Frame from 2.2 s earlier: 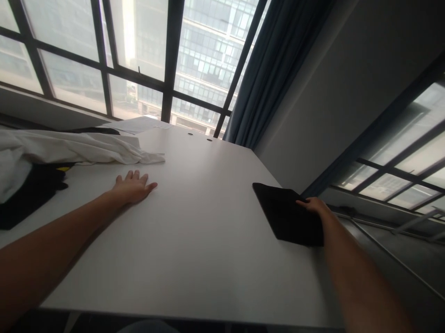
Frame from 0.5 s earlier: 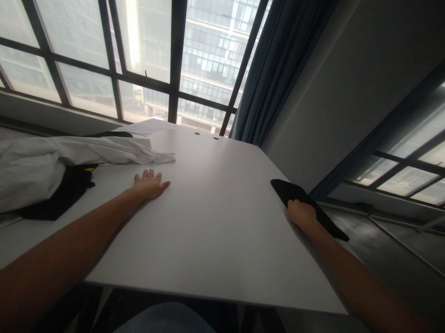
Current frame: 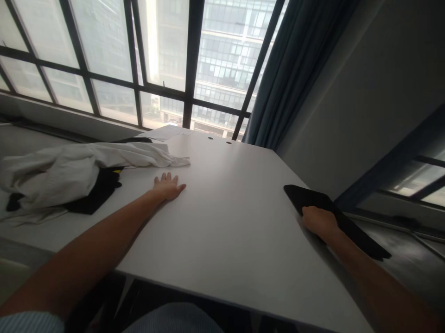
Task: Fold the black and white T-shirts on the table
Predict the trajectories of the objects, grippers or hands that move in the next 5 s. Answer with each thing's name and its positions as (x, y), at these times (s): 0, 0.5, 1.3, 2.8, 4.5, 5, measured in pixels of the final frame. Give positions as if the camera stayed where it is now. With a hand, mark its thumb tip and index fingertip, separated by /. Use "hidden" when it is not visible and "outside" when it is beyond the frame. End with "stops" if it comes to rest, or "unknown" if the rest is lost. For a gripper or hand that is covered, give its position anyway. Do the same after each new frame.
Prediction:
folded black T-shirt: (328, 215) (335, 222) stops
white T-shirt: (73, 168) (134, 177) (240, 193) (218, 190) (236, 204) (235, 206)
right hand: (304, 215)/(304, 217) (259, 199)/(258, 197) (255, 199)/(254, 189) (309, 188)/(307, 191) (276, 200)/(276, 197) (261, 204)/(256, 200)

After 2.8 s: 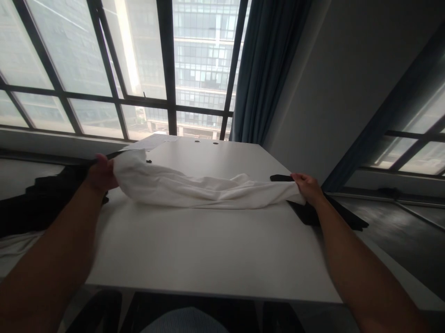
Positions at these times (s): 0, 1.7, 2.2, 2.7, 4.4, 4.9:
white T-shirt: (205, 191) (206, 199) (203, 200) (203, 204) (213, 169) (202, 203)
right hand: (291, 175)/(290, 178) (263, 191)/(264, 188) (249, 197)/(245, 195) (243, 212)/(233, 199) (284, 192)/(282, 192) (255, 193)/(250, 187)

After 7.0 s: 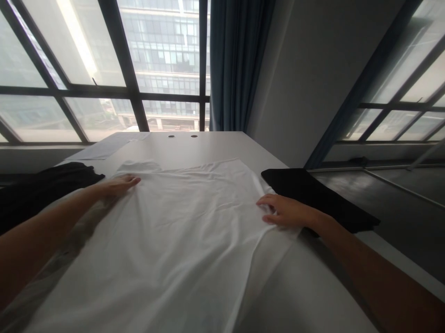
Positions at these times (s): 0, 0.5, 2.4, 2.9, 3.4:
white T-shirt: (181, 236) (182, 219) (182, 215) (184, 216) (180, 207)
right hand: (265, 219)/(255, 207) (274, 219)/(256, 208) (232, 174)/(234, 170) (232, 166)/(236, 164) (240, 181)/(237, 176)

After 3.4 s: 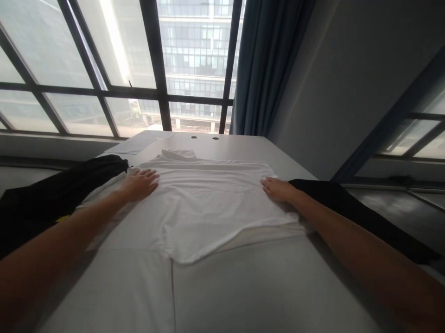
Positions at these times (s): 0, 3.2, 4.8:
left hand: (157, 183)/(160, 177) (98, 239)/(90, 230) unknown
right hand: (263, 187)/(259, 182) (306, 224)/(307, 218) (266, 217)/(262, 207)

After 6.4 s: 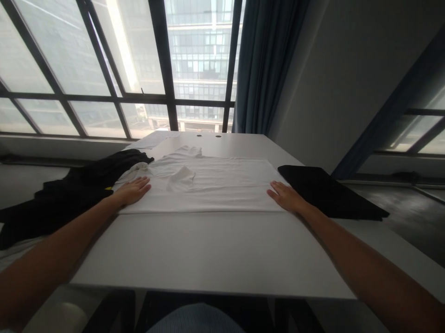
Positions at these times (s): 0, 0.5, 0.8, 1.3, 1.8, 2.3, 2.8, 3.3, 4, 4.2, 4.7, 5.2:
white T-shirt: (203, 185) (204, 186) (207, 186) (208, 188) (208, 189) (211, 187) (214, 190) (216, 190) (214, 190) (213, 191) (217, 195) (221, 197)
left hand: (150, 185)/(149, 179) (141, 186)/(142, 184) (139, 187)/(139, 186) (143, 194)/(141, 187) (144, 188)/(144, 184) (167, 173)/(168, 169) (167, 169)/(161, 168) (161, 166)/(162, 163) (165, 174)/(164, 169) (166, 174)/(166, 169) (174, 162)/(169, 161) (182, 154)/(180, 151)
right hand: (268, 190)/(270, 184) (212, 177)/(214, 174) (190, 176)/(194, 169) (195, 176)/(196, 176) (186, 170)/(186, 168) (190, 176)/(193, 171) (191, 174)/(193, 173) (194, 170)/(192, 167) (190, 178)/(192, 171) (193, 180)/(194, 173) (225, 168)/(225, 165) (224, 168)/(225, 165)

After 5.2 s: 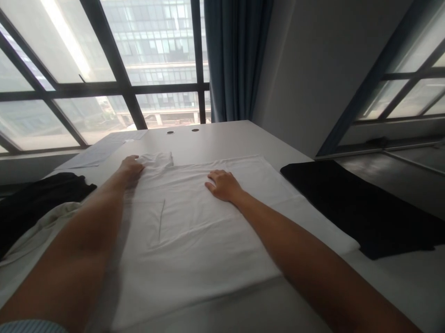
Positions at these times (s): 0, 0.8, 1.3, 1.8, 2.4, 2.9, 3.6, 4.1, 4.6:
white T-shirt: (209, 220) (189, 230) (188, 234) (194, 227) (195, 227) (191, 228) (192, 230) (194, 228) (195, 228)
left hand: (145, 167)/(142, 162) (99, 271)/(114, 247) (56, 305)/(62, 298) (88, 227)/(86, 214) (94, 197)/(87, 193) (93, 209)/(94, 204) (91, 209)/(96, 205) (123, 199)/(123, 196) (124, 190)/(125, 191)
right hand: (206, 183)/(207, 177) (243, 184)/(237, 172) (244, 190)/(231, 185) (244, 193)/(230, 189) (242, 190)/(236, 190) (255, 185)/(251, 183) (285, 191)/(280, 190) (260, 173)/(258, 171) (256, 171)/(254, 170)

